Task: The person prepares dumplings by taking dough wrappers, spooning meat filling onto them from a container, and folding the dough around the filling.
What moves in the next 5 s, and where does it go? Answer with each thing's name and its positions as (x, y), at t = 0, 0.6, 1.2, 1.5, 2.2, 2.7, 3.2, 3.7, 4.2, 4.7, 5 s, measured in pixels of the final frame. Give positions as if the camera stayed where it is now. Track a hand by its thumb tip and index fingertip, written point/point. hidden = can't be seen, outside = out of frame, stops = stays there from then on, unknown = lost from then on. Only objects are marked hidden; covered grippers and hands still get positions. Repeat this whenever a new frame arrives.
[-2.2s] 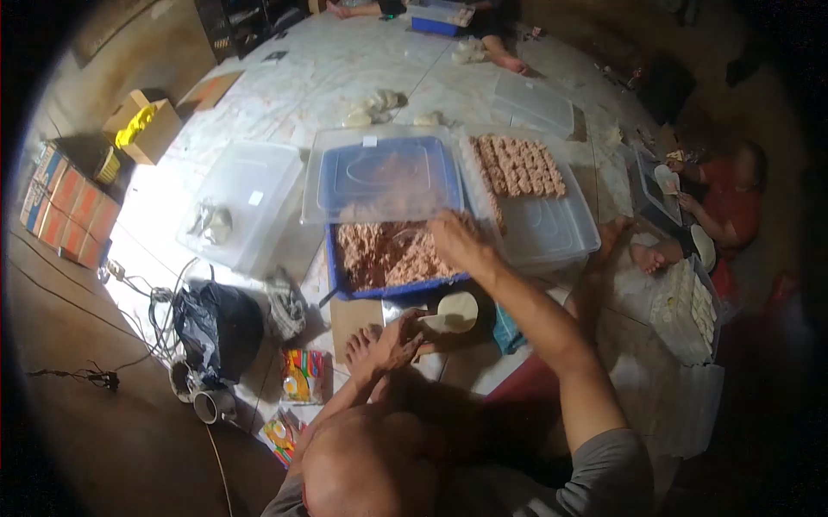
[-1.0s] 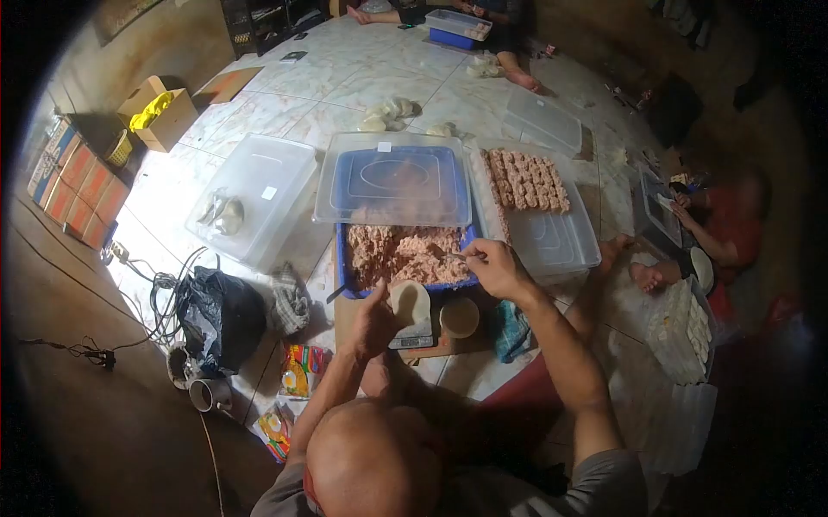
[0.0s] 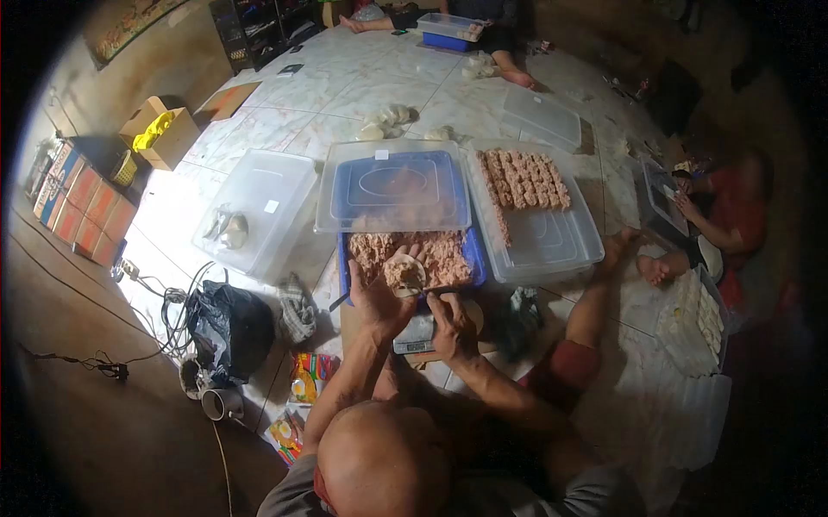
metal fork: (420, 287) (438, 316) (452, 295) (459, 285) (440, 324) (448, 299) (448, 321) (474, 289) (476, 287) (466, 322) (470, 317)
round dumpling wrapper: (404, 275) (386, 301) (417, 358) (430, 327) (416, 310) (437, 326) (412, 299) (393, 302) (398, 303) (416, 304) (412, 302)
left hand: (349, 260)/(405, 246) (352, 277)/(396, 276) (399, 328)/(371, 332) (393, 285)/(449, 306) (385, 288)/(428, 288) (421, 301)/(437, 290) (446, 303)/(422, 294) (423, 323)/(410, 297) (436, 307)/(415, 287) (456, 319)/(432, 286) (448, 318)/(424, 288)
right hand: (438, 311)/(432, 291) (458, 318)/(451, 315) (452, 268)/(453, 271) (491, 275)/(486, 273) (460, 344)/(463, 345) (442, 333)/(438, 317) (453, 333)/(449, 330) (484, 301)/(486, 305) (483, 299)/(483, 303) (469, 341)/(467, 351) (477, 339)/(469, 340)

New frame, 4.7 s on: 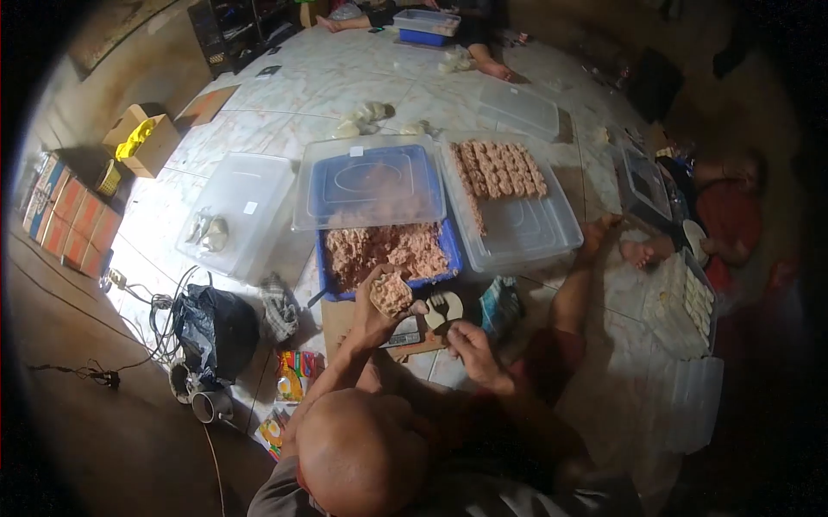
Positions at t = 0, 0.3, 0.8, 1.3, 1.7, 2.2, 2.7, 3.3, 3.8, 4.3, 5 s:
metal fork: (442, 311) (446, 308) (427, 323) (441, 303) (440, 296) (439, 284) (437, 286) (434, 301) (449, 287) (413, 290) (438, 317)
round dumpling wrapper: (389, 295) (385, 294) (397, 294) (385, 286) (401, 296) (396, 296) (398, 292) (406, 292) (390, 294) (382, 310) (384, 295)
left hand: (429, 309)/(405, 277) (422, 308)/(398, 279) (430, 311)/(408, 282) (422, 306)/(397, 273) (433, 319)/(410, 292) (415, 308)/(404, 283) (422, 307)/(407, 282) (423, 299)/(414, 282) (414, 308)/(398, 290) (406, 325)/(389, 299) (401, 306)/(391, 290)
right hand: (447, 331)/(445, 341) (455, 328)/(447, 330) (437, 333)/(434, 331) (452, 324)/(449, 324) (427, 335)/(429, 334) (468, 307)/(465, 304) (467, 304)/(463, 301) (454, 312)/(452, 310) (466, 303)/(466, 301) (433, 294)/(435, 296) (453, 319)/(455, 318)

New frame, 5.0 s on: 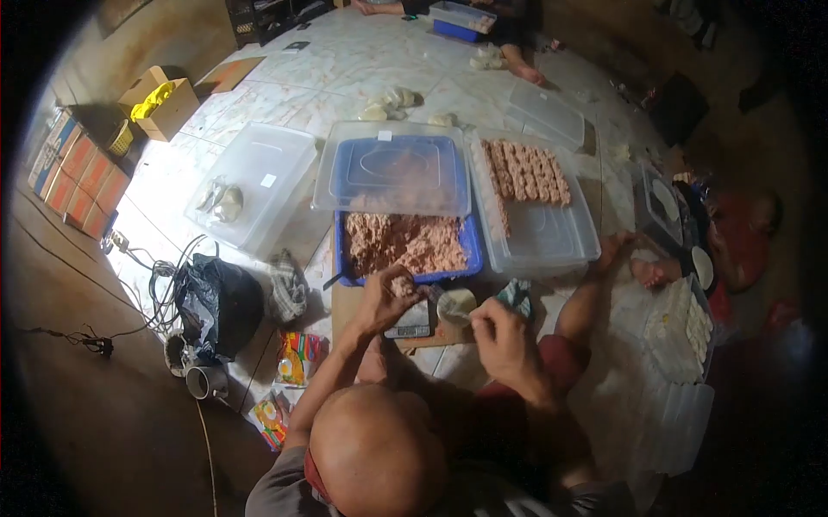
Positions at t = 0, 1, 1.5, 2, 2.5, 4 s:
metal fork: (459, 314) (457, 244) (469, 246) (426, 241) hidden hidden
round dumpling wrapper: (402, 286) (475, 255) (503, 242) (506, 248) stops
round dumpling wrapper: hidden (466, 307) (466, 307) (460, 304) (447, 333) (350, 289)
left hand: (421, 299)/(412, 281) (452, 279)/(449, 252) (462, 318)/(455, 306) (454, 323)/(459, 312) (449, 342)/(449, 338) (310, 273)/(348, 258)
right hand: (478, 318)/(480, 317) (502, 246)/(504, 230) (506, 250)/(521, 209) (453, 239)/(451, 236) (399, 223)/(396, 222) (453, 277)/(447, 270)

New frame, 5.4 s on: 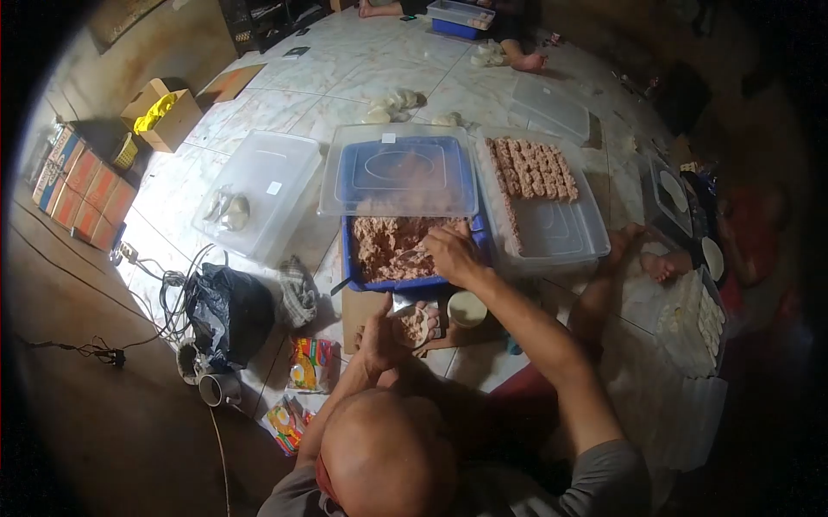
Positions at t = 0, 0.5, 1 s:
metal fork: (415, 251) (453, 254) (445, 298)
round dumpling wrapper: (417, 326) (408, 311) (421, 283)
left hand: (386, 293)/(422, 303) (374, 277)/(420, 284) (391, 252)/(438, 255)
right hand: (433, 248)/(429, 249) (475, 255)/(472, 252) (466, 311)/(463, 307)

